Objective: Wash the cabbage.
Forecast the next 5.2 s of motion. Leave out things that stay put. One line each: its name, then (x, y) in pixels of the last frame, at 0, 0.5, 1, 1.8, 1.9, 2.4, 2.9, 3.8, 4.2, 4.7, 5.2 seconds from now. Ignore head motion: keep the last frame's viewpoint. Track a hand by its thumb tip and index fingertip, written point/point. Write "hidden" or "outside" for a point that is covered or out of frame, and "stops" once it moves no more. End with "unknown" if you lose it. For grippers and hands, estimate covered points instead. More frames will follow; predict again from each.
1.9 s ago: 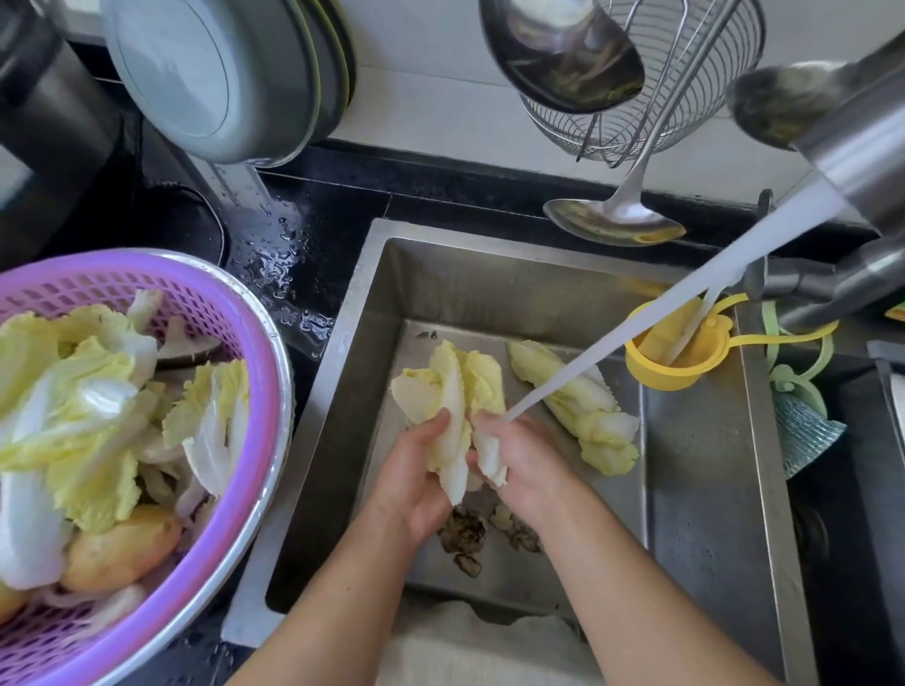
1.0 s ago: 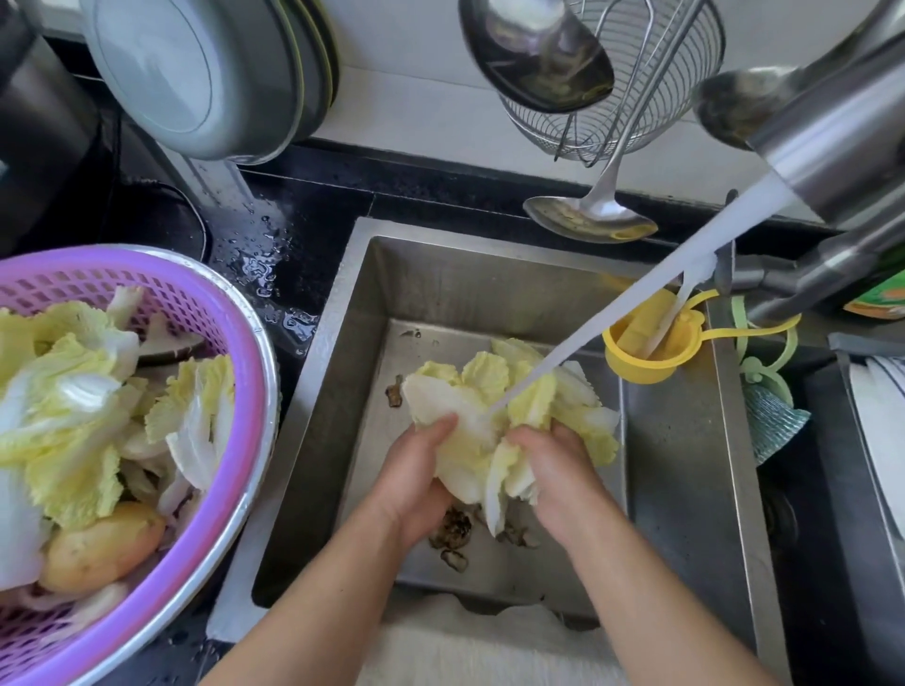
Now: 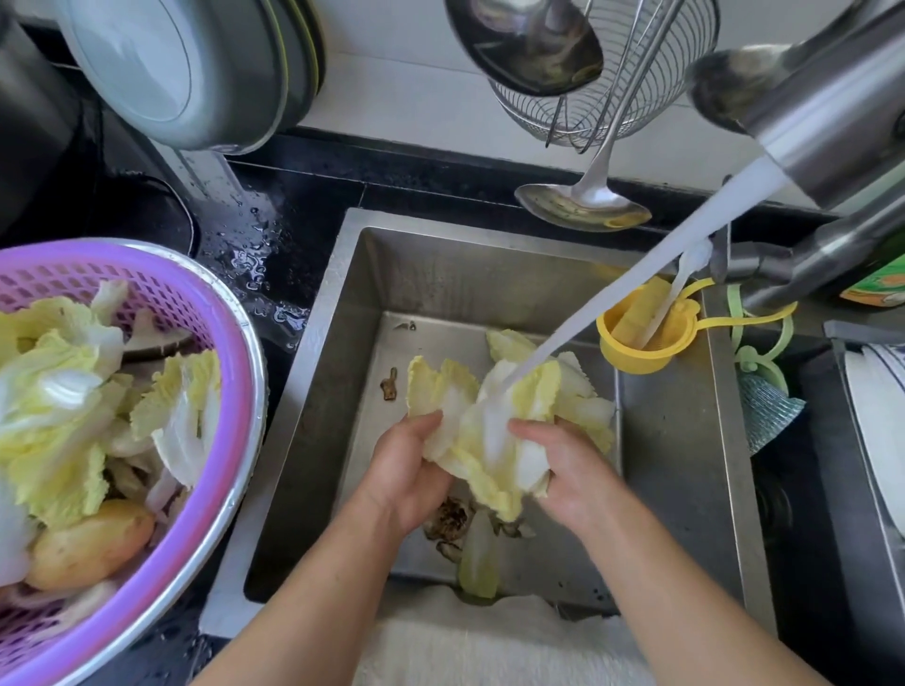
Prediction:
bunch of cabbage leaves: (484, 427) (451, 435) (418, 417) (478, 448) (468, 432) (72, 284) (18, 398) stops
bunch of cabbage leaves: (573, 393) (573, 393) (573, 393) (573, 393) (573, 393) (573, 393) (559, 388) (464, 412) (452, 403) (426, 428) (433, 409)
left hand: (443, 417)/(466, 405) (474, 404)/(473, 412) (426, 401)/(440, 399) (494, 419)/(510, 421) (477, 405)/(502, 416) outside (389, 447)/(424, 409) (468, 411)/(474, 412) (437, 447)/(442, 431) (447, 429)/(448, 427) (437, 438)/(444, 420)
right hand: (504, 428)/(496, 411) (447, 440)/(446, 425) (488, 448)/(485, 464) (499, 408)/(497, 416) (498, 400)/(492, 402) (241, 378)/(146, 383) (564, 461)/(555, 455) (446, 412)/(448, 401) (460, 441)/(446, 407) (437, 452)/(427, 435) (444, 424)/(440, 413)

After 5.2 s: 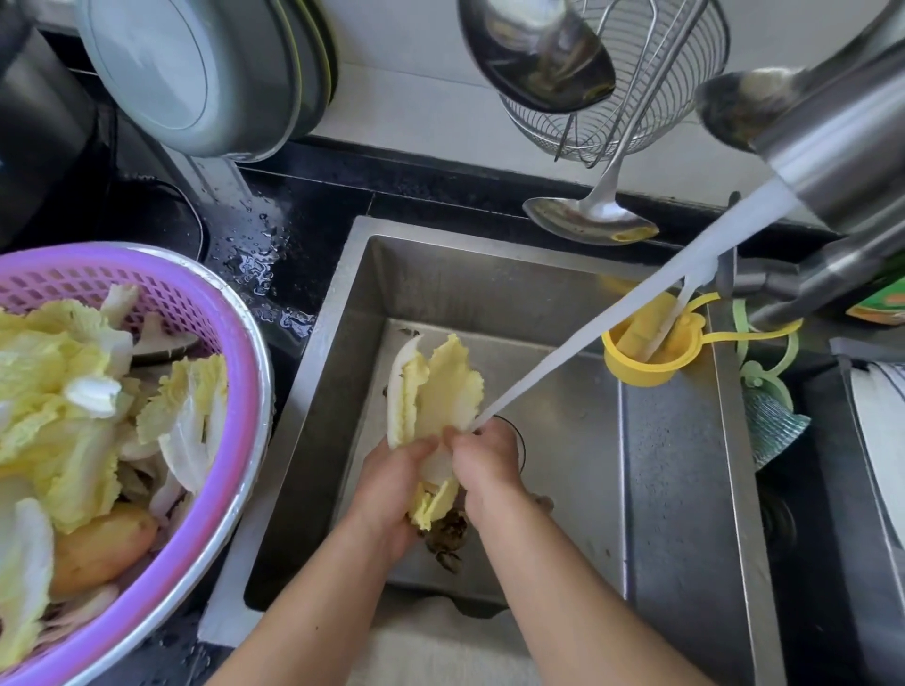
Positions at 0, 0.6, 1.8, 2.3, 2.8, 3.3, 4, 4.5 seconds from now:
bunch of cabbage leaves: (436, 417) (455, 417) (464, 414) (440, 419) (459, 426) (460, 434) (447, 421) (469, 428)
left hand: (439, 447)/(447, 429) (465, 467)/(467, 439) (458, 447)/(451, 435) (421, 442)/(426, 419) (452, 436)/(474, 439) (457, 451)/(463, 441) (436, 433)/(443, 423) (459, 452)/(468, 443)
right hand: (447, 433)/(443, 422) (447, 427)/(456, 423) (463, 427)/(466, 422) (468, 444)/(469, 419) (465, 424)/(464, 424) (491, 398)/(474, 416) (461, 414)/(467, 403) (475, 415)/(482, 399)

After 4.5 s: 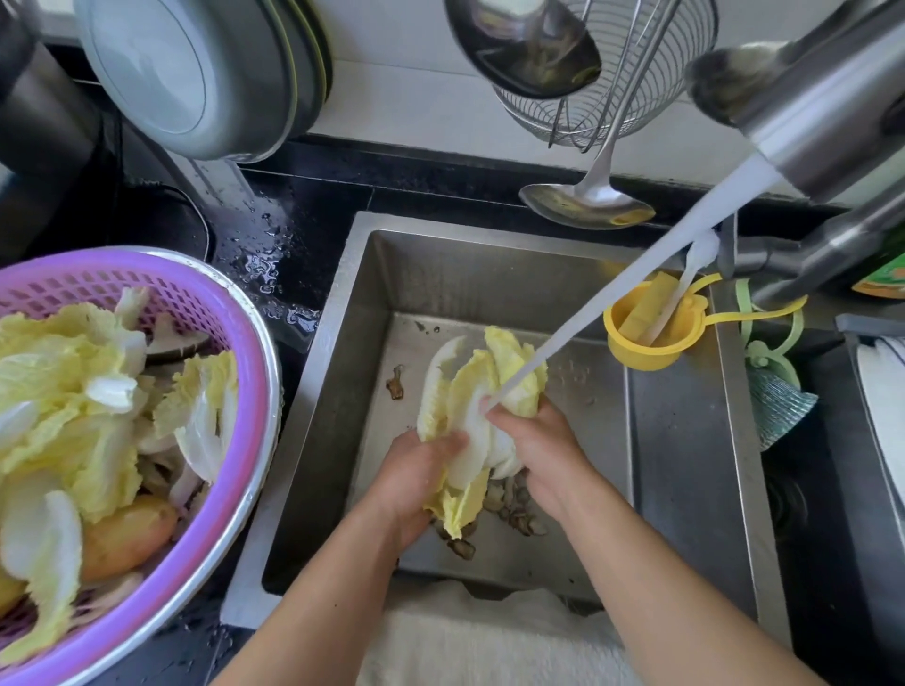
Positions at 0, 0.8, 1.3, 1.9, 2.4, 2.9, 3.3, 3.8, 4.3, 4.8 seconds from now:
bunch of cabbage leaves: (475, 417) (607, 418) (507, 387) (628, 369) (696, 256) (586, 438) (567, 446) (27, 388) (33, 508) (33, 508)
yellow-white cabbage leaf: hidden (504, 447) (397, 400) (458, 444) (492, 423) (456, 425) (411, 430) outside outside outside
metal faucet lever: (731, 232) (731, 232) (731, 232) (731, 232) (774, 194) (770, 202) stops
left hand: (465, 440)/(475, 431) (469, 427)/(478, 389) (380, 442)/(391, 418) (439, 441)/(443, 442) (478, 422)/(464, 406) (417, 447)/(426, 453) (371, 454)/(380, 464) outside outside/(18, 408) outside
right hand: (480, 403)/(487, 388) (600, 419)/(617, 396) (499, 390)/(512, 377) (665, 375)/(643, 346) (729, 274)/(736, 238) (630, 456)/(617, 434) (586, 421)/(585, 397) (63, 360)/(146, 312) (116, 493)/(155, 414) (95, 411)/(76, 381)

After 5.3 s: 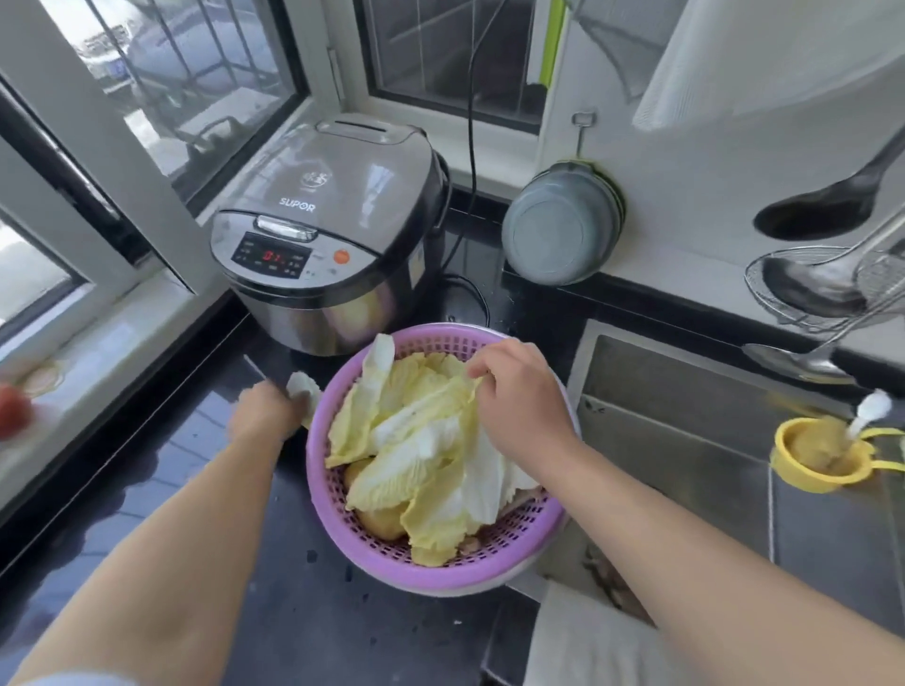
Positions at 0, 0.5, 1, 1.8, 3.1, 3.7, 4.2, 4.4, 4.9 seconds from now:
long white-stemmed cabbage leaf: (403, 464) (403, 464) (403, 464) (403, 464) (433, 420) (441, 417) stops
left hand: (300, 391)/(279, 410) (406, 345)/(409, 340) (648, 583)/(675, 533) (367, 420)/(379, 408) (422, 415)/(443, 421) (411, 398)/(423, 403) stops
right hand: (494, 379)/(471, 375) (551, 394)/(524, 390) (828, 640)/(793, 580) (581, 479)/(549, 450) (434, 441)/(421, 422) (432, 425)/(419, 425) (431, 437)/(422, 432) (440, 442)/(441, 438) (455, 438)/(452, 417)

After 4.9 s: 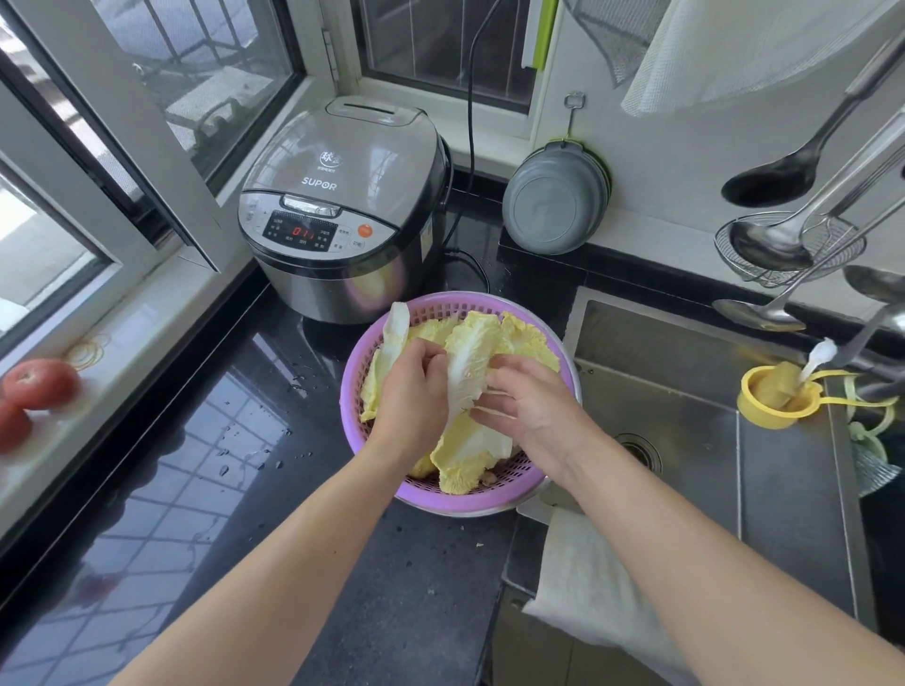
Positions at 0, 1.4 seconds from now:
left hand: (434, 351)/(445, 356) (455, 361)/(444, 360)
right hand: (480, 379)/(475, 363) (634, 421)/(635, 428)

